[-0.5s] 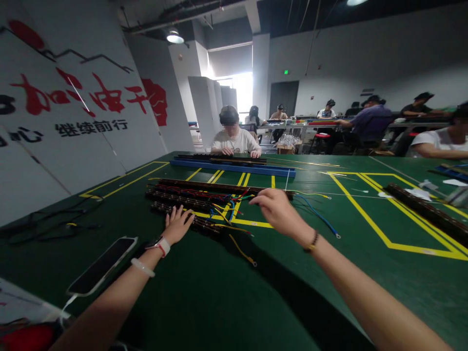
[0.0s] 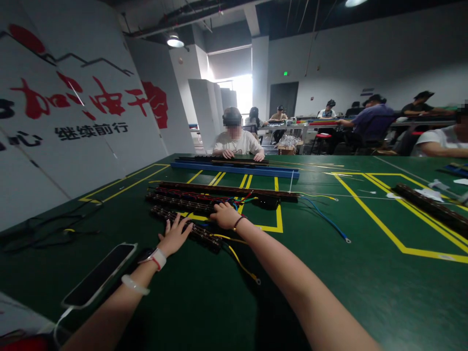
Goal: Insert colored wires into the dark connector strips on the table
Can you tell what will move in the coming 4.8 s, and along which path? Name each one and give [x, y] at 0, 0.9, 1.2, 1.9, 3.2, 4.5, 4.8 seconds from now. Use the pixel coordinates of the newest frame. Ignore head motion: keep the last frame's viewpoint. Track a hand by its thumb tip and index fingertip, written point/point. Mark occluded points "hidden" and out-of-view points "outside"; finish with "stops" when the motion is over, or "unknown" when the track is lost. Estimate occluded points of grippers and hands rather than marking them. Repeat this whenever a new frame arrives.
short dark connector strip with yellow wire: [184, 227] [188, 219] [191, 214] [205, 210] [220, 212] hidden [201, 205]
short dark connector strip with colored wires: [183, 206] [186, 204] [188, 203] [202, 200] [213, 202] hidden [204, 197]
long dark connector strip with thin wires: [227, 192] [227, 192] [224, 191] [231, 192] [241, 194] [241, 191] [246, 196]
left hand: [191, 224]/[191, 219] [193, 210]/[179, 207] [198, 203]/[186, 199] [213, 202]/[205, 197] [224, 205]/[214, 199] unknown
right hand: [215, 220]/[212, 219] [241, 187]/[243, 181] [257, 196]/[261, 188] [265, 203]/[262, 192] [283, 201]/[283, 196] [288, 195]/[286, 193] [422, 241]/[416, 226]

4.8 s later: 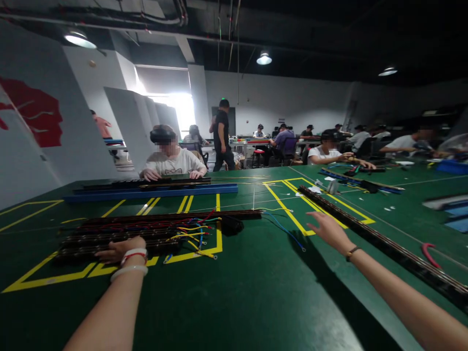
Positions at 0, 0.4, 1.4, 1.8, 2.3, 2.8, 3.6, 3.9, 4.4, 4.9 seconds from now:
long dark connector strip with thick red and blue wires: [377, 240] [351, 222] [316, 219] [118, 318] outside outside outside stops
left hand: [135, 237]/[113, 238] [133, 245]/[107, 243] outside outside outside outside [246, 321]/outside [240, 315]/outside [235, 305]/[237, 322] [232, 305]/[249, 321]
right hand: [309, 226]/[306, 216] [372, 245]/[388, 255] [354, 245]/[355, 230] [207, 302]/[214, 275] [118, 345]/[145, 311] [222, 307]/[224, 296] [234, 327]/[228, 321] [237, 316]/[237, 318] [233, 334]/[234, 331] [237, 330]/[235, 325]

